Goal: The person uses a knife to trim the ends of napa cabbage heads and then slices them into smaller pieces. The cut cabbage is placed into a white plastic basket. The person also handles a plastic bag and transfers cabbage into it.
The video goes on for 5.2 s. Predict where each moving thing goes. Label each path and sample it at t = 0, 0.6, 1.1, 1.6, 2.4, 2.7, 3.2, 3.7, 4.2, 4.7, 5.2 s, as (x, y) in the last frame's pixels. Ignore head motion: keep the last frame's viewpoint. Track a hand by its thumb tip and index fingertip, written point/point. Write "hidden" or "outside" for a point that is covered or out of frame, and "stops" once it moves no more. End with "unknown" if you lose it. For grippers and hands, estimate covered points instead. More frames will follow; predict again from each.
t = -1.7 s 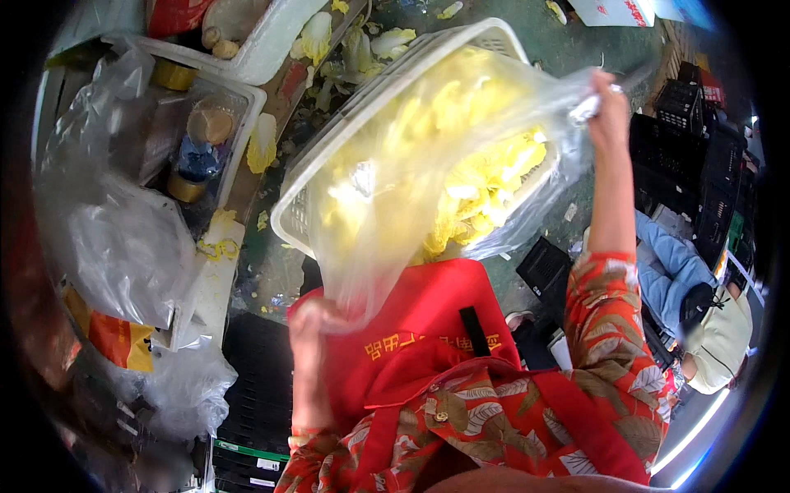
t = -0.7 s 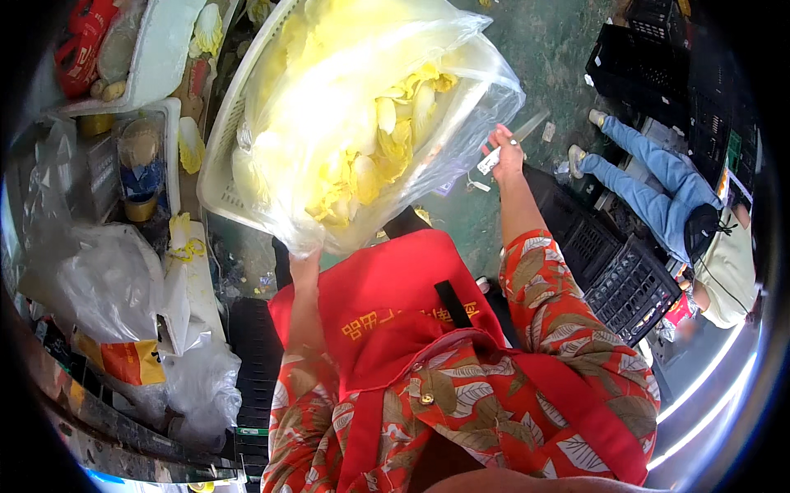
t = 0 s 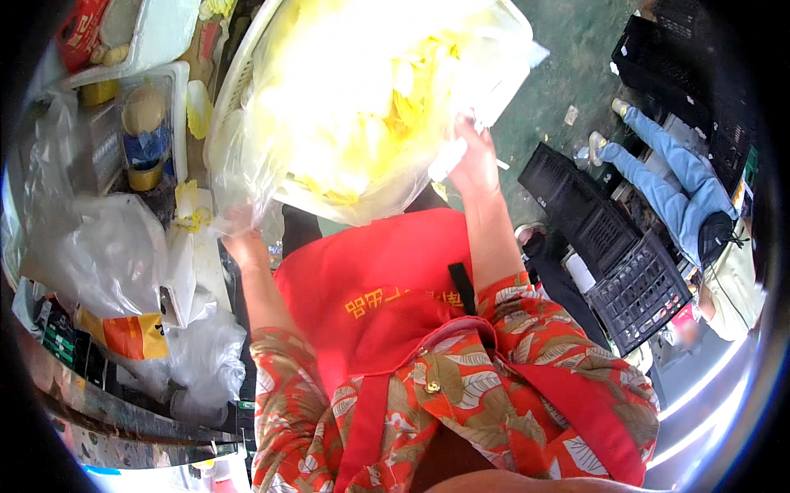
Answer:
large clear plastic liner bag: (364, 111) (370, 123) (370, 114) (373, 97) (372, 71) (380, 79) (362, 70) stops
white-handled knife: (454, 150) (511, 136) (536, 151) (585, 177) outside outside (372, 231) (417, 230) (552, 230) (567, 204) (671, 118)
left hand: (241, 209)/(238, 204) (329, 194)/(337, 213) (324, 257)/(328, 270) (311, 154)/(311, 119) (238, 31)/outside (201, 49)/(193, 31) (249, 227)/(248, 210) (255, 261)/(244, 240) (366, 261)/(362, 249) (347, 308)/(334, 300) (594, 107)/(573, 100)
right hand: (462, 117)/(464, 112) (504, 111)/(503, 108) (518, 137)/(517, 137) (557, 167)/(560, 160) outside outside (390, 247)/(380, 229) (429, 250)/(422, 240) (537, 250)/(535, 254) (560, 228)/(556, 223) (669, 133)/(662, 121)

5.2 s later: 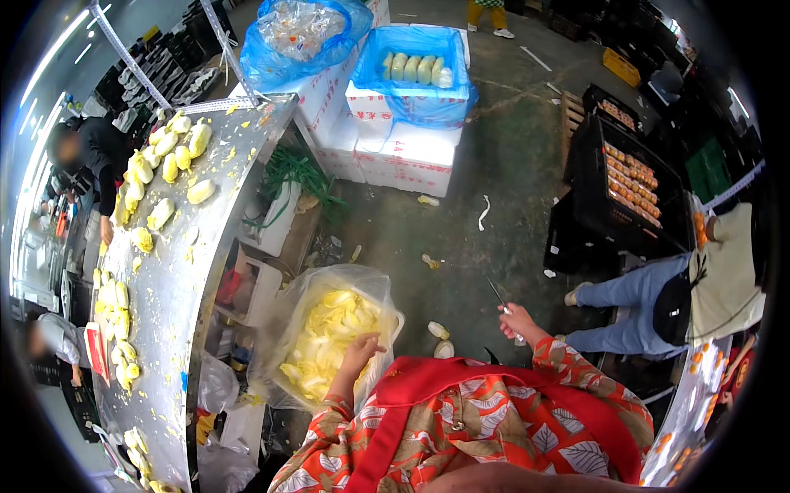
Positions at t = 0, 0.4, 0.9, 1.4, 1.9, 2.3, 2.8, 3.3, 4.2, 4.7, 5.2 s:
white-handled knife: (504, 306) (483, 225) (480, 109) (480, 91) (483, 94) (481, 98) (446, 62) (386, 56) (195, 114) (206, 122) (238, 136)
printed plastic cabbage packet: (446, 78) (446, 78) (446, 78) (446, 78) (446, 78) (441, 78) (410, 19) (352, 51) (174, 118) (171, 119) (164, 128)
left hand: (374, 344)/(377, 345) (356, 293)/(354, 286) (370, 117)/(370, 115) (449, 92)/(434, 92) (438, 107)/(430, 105) (442, 102)/(435, 95) (409, 47)/(393, 46) (336, 78)/(337, 87) (166, 150)/(164, 157) (162, 147)/(161, 153) (148, 153)/(151, 155)
right hand: (501, 319)/(499, 313) (489, 246)/(485, 242) (471, 118)/(470, 117) (467, 96)/(467, 99) (467, 97)/(468, 99) (467, 101)/(467, 103) (440, 58)/(430, 56) (384, 65)/(371, 68) (208, 113)/(210, 120) (219, 118)/(226, 126) (246, 134)/(256, 143)

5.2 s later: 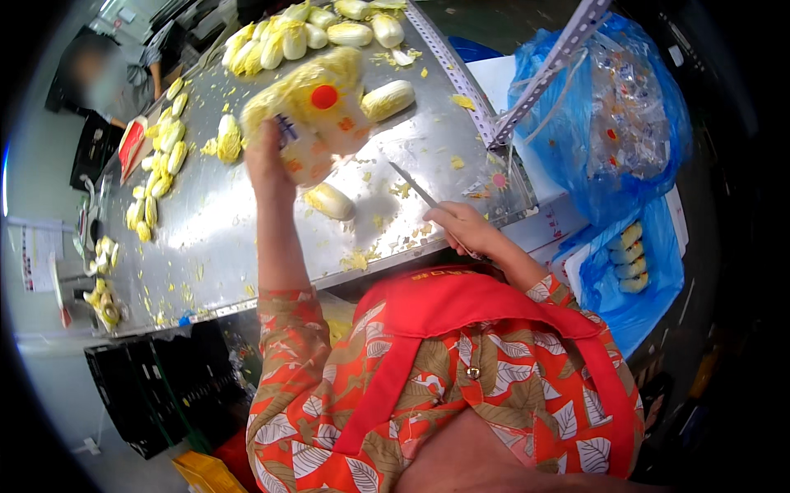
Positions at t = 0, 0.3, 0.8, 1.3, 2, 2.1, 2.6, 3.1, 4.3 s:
white-handled knife: (422, 194) (446, 206) (483, 202) (496, 117) (412, 115) (413, 150) (424, 131) (433, 144) (421, 131)
printed plastic cabbage packet: (311, 116) (308, 94) (278, 93) (357, 132) (362, 213) (356, 227) (370, 195) (392, 199) (398, 169)
small napa cabbage head: hidden hidden hidden (336, 143) (376, 225) (360, 250) (300, 218) (319, 200) (332, 192)
left hand: (262, 122)/(274, 110) (301, 67)/(299, 70) (272, 71)/(263, 71) (317, 134)/(328, 117) (385, 233)/(390, 204) (371, 262)/(377, 230) (275, 197)/(307, 187) (294, 159)/(306, 167) (238, 232)/(236, 228)
right hand: (433, 216)/(433, 228) (454, 226)/(449, 235) (469, 221)/(467, 218) (440, 158)/(438, 121) (395, 168)/(384, 148) (396, 198)/(385, 177) (412, 161)/(409, 157) (416, 179)/(416, 175) (415, 154)/(419, 152)

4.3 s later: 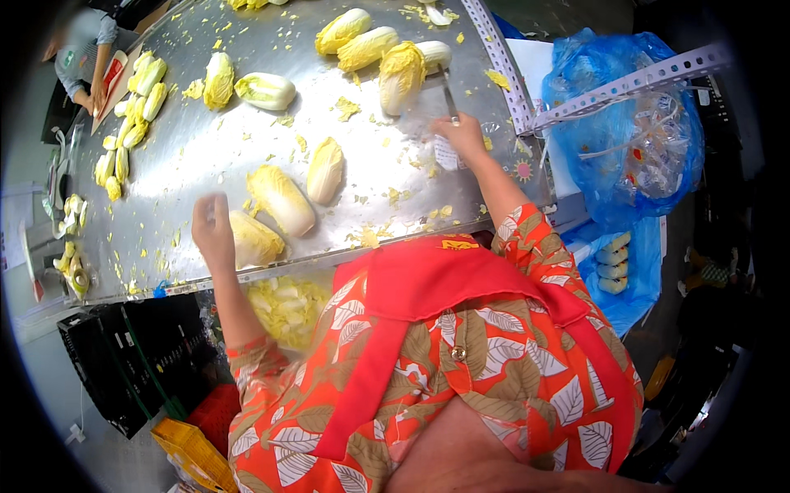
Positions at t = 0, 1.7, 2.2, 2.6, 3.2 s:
white-handled knife: (449, 101) (602, 107) (589, 140) (613, 121) (620, 327)
printed plastic cabbage packet: (426, 142) (633, 134) (639, 140) (654, 153) (654, 153)
left hand: (230, 199)/(227, 194) (587, 142)/(589, 140) (576, 144)/(579, 136) (588, 127)/(606, 114) (587, 122)/(598, 115)
right hand: (439, 124)/(442, 122) (586, 111)/(582, 102) (582, 127)/(574, 119) (607, 138)/(601, 120) (612, 316)/(614, 308)

